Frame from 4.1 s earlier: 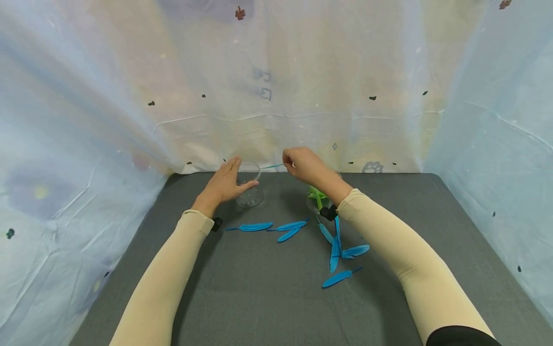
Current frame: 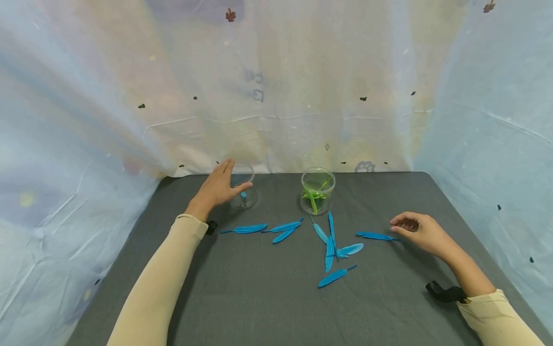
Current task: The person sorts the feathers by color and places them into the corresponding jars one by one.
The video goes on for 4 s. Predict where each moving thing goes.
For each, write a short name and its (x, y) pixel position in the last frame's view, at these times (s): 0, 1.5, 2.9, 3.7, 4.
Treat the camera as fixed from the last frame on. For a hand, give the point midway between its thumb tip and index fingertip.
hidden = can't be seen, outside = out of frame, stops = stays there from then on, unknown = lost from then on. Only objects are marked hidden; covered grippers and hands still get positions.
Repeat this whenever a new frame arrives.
blue feather: (375, 235) (375, 236) (360, 218) (338, 215) (324, 209)

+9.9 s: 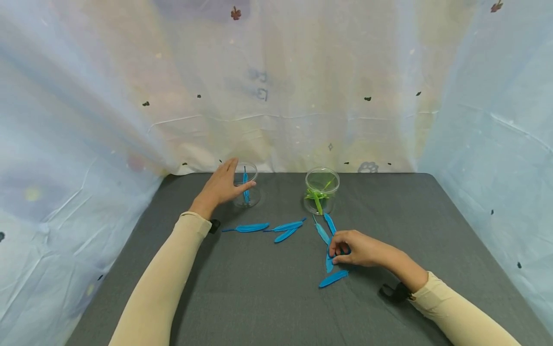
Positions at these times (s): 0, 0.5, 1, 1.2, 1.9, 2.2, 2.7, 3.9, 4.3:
broad light blue feather: (340, 252) (339, 251) (335, 247) (334, 246) (328, 240) (317, 233) (294, 217) (260, 165) (251, 162)
right hand: (330, 262) (330, 261) (328, 258) (325, 251) (316, 233) (308, 225) (289, 206) (256, 154) (249, 150)

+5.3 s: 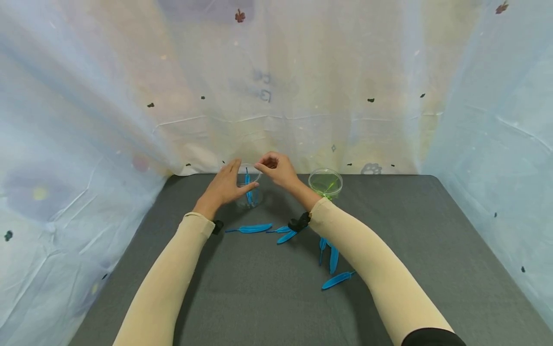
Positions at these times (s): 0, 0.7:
right hand: (252, 166) (265, 182)

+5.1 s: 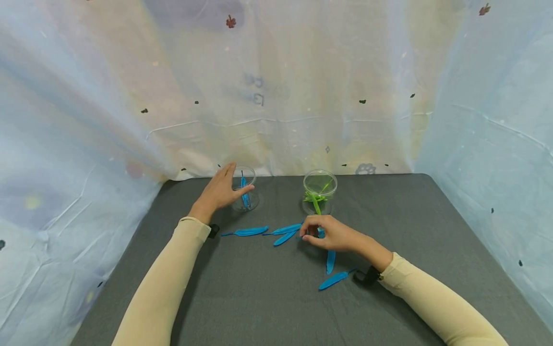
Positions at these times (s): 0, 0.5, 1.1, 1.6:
blue feather with dark quill: (319, 234) (313, 227) (294, 222) (280, 209)
right hand: (299, 239) (293, 230) (284, 215) (275, 202)

